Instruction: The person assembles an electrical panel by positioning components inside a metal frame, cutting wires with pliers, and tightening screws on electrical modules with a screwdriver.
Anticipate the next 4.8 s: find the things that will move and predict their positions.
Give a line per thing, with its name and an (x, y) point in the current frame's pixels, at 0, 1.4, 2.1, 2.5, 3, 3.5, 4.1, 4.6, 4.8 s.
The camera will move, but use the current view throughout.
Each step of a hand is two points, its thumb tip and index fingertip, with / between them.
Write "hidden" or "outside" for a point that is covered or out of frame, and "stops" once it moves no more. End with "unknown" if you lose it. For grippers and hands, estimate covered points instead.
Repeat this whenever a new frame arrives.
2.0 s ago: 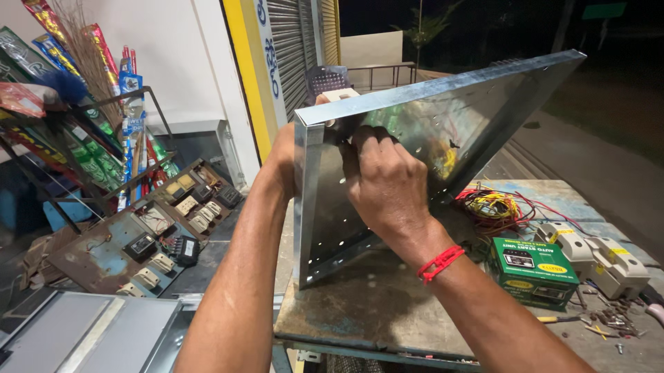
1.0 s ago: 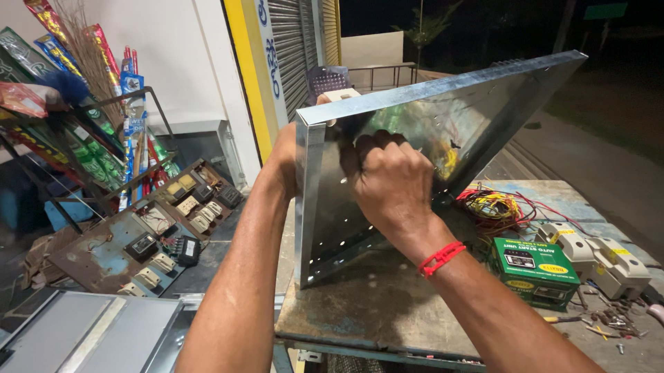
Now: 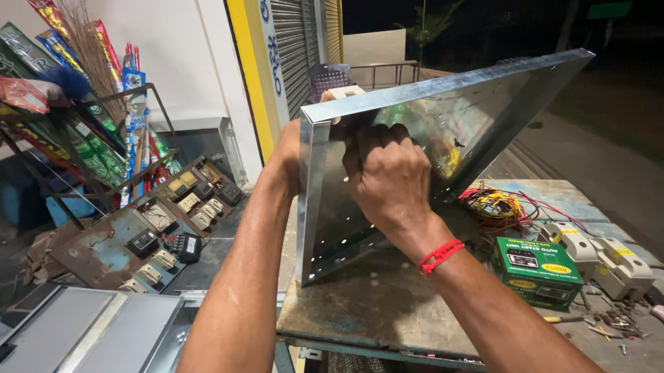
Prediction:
left hand: (335, 122)/(340, 133) (331, 117)/(340, 130) (327, 99)/(342, 128) (326, 102)/(344, 130) (329, 107)/(341, 129) (336, 111)/(346, 127) (331, 103)/(344, 127) stops
right hand: (348, 145)/(360, 144) (350, 147)/(359, 142) (359, 152)/(358, 153) (372, 159)/(373, 151) (367, 154)/(370, 145) (363, 148)/(369, 146) (368, 148)/(365, 145) (367, 149)/(371, 153) (354, 145)/(359, 143)

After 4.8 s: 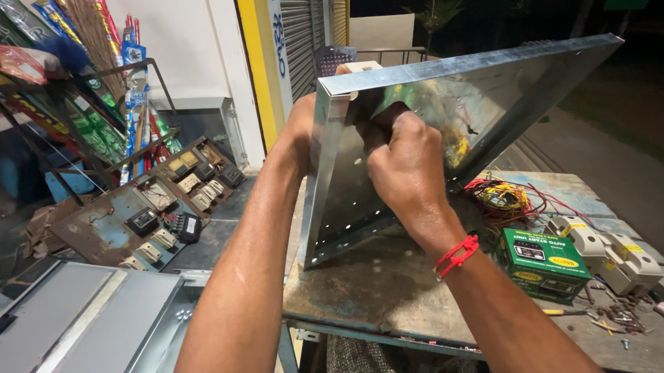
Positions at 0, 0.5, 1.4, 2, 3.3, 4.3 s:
right hand: (367, 127)/(372, 125) (375, 121)/(374, 134) (373, 137)/(381, 138) (372, 135)/(380, 133) (376, 132)/(382, 137) (377, 136)/(383, 140)

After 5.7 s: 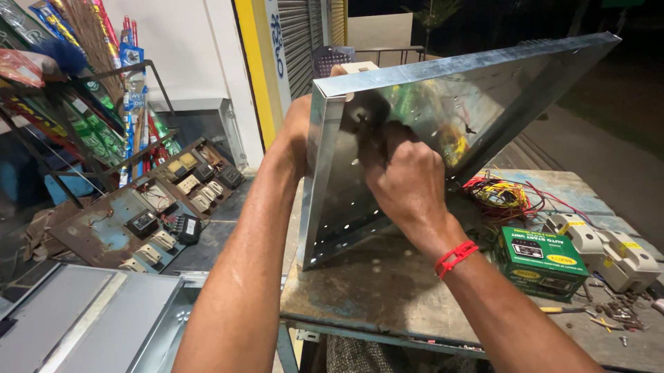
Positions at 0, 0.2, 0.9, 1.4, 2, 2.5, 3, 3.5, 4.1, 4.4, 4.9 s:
white ceramic fuse holder: (358, 67) (358, 68) (359, 68) (359, 69) (359, 68) (359, 67) (351, 64) (349, 63) (347, 64) (346, 58) (349, 68)
left hand: (339, 83)/(352, 113) (339, 82)/(355, 110) (340, 79)/(357, 115) (349, 88)/(356, 108) (338, 74)/(356, 109) (322, 109)/(333, 86) (344, 150)/(351, 103) (340, 156)/(345, 105) (267, 103)/(330, 90) (327, 82)/(344, 97) (305, 101)/(334, 106)
right hand: (367, 142)/(382, 145) (372, 133)/(376, 142) (370, 143)/(381, 137) (368, 147)/(382, 141) (368, 142)/(381, 138) (372, 132)/(367, 134) (360, 133)/(363, 128) (357, 132)/(365, 141) (363, 126)/(373, 128) (360, 128)/(368, 127) (363, 130)/(372, 137)

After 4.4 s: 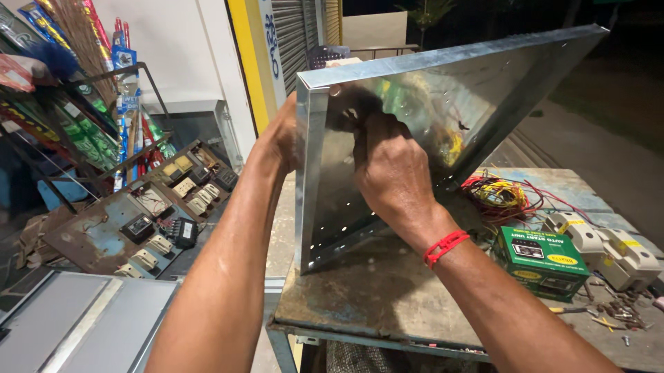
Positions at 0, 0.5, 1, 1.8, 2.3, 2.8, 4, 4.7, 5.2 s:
shiny perforated metal panel: (417, 137) (418, 144) (418, 145) (415, 158) (412, 155) (406, 155) (420, 148) (427, 155) (434, 157)
white ceramic fuse holder: (343, 62) (345, 71) hidden hidden hidden hidden hidden (376, 66) (391, 69)
left hand: (325, 86)/(341, 101) (302, 104)/(331, 109) (367, 101)/(365, 106) (370, 101)/(372, 84) (353, 103)/(362, 113) (381, 155)/(358, 108) (378, 153)/(362, 90) (383, 157)/(375, 96) (390, 168)/(379, 73)
right hand: (358, 132)/(366, 130) (361, 134)/(370, 140) (397, 114)/(394, 125) (398, 126)/(399, 137) (394, 127)/(385, 132) (387, 157)/(397, 167) (516, 277)/(520, 269) (404, 129)/(401, 118) (414, 134)/(413, 121)

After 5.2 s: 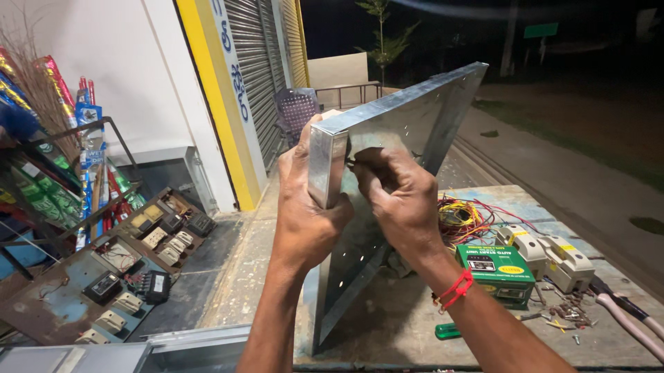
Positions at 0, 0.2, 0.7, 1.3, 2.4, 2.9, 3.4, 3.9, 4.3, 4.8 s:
shiny perforated metal panel: (381, 190) (381, 189) (380, 189) (381, 190) (446, 197) (439, 201) (402, 197) (385, 196) (382, 193) (376, 195)
white ceramic fuse holder: (331, 115) (330, 115) (330, 115) (330, 116) (403, 172) (395, 176) (363, 144) (341, 126) (334, 123) (329, 123)
left hand: (342, 204)/(321, 120) (344, 202)/(321, 119) (343, 202)/(325, 119) (345, 203)/(326, 121) (387, 246)/(387, 139) (403, 245)/(376, 146) (363, 160)/(372, 147) (339, 129)/(357, 136) (336, 130)/(350, 135) (333, 129)/(348, 132)
right hand: (362, 169)/(359, 158) (354, 170)/(353, 157) (358, 173)/(360, 162) (385, 173)/(378, 171) (406, 211)/(412, 178) (411, 219)/(407, 201) (379, 188)/(376, 177) (398, 193)/(396, 203) (400, 272)/(391, 280) (387, 200)/(371, 191)

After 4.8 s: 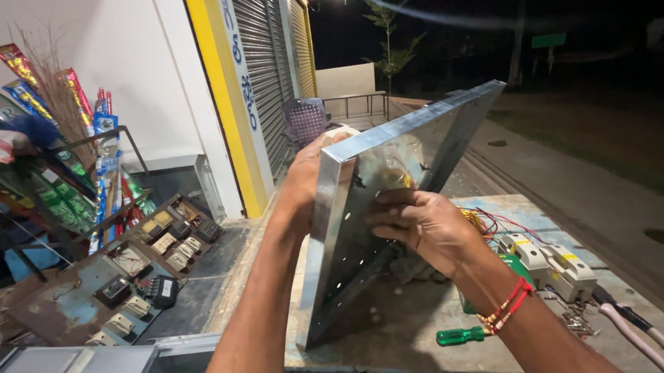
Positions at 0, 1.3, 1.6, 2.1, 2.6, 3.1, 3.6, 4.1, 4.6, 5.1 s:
left hand: (345, 140)/(359, 143) (356, 129)/(364, 130) (355, 130)/(362, 130) (355, 127)/(364, 126) (355, 127)/(361, 127) (348, 125)/(358, 126) (361, 130)/(363, 126) (351, 141)/(357, 129) (363, 161)/(335, 163) (348, 142)/(339, 144)
right hand: (397, 209)/(382, 200) (382, 178)/(370, 175) (377, 182)/(368, 173) (386, 185)/(375, 173) (377, 184)/(375, 175) (377, 185)/(374, 175) (369, 183)/(372, 172) (361, 184)/(365, 176) (347, 185)/(355, 174) (353, 183)/(358, 173)

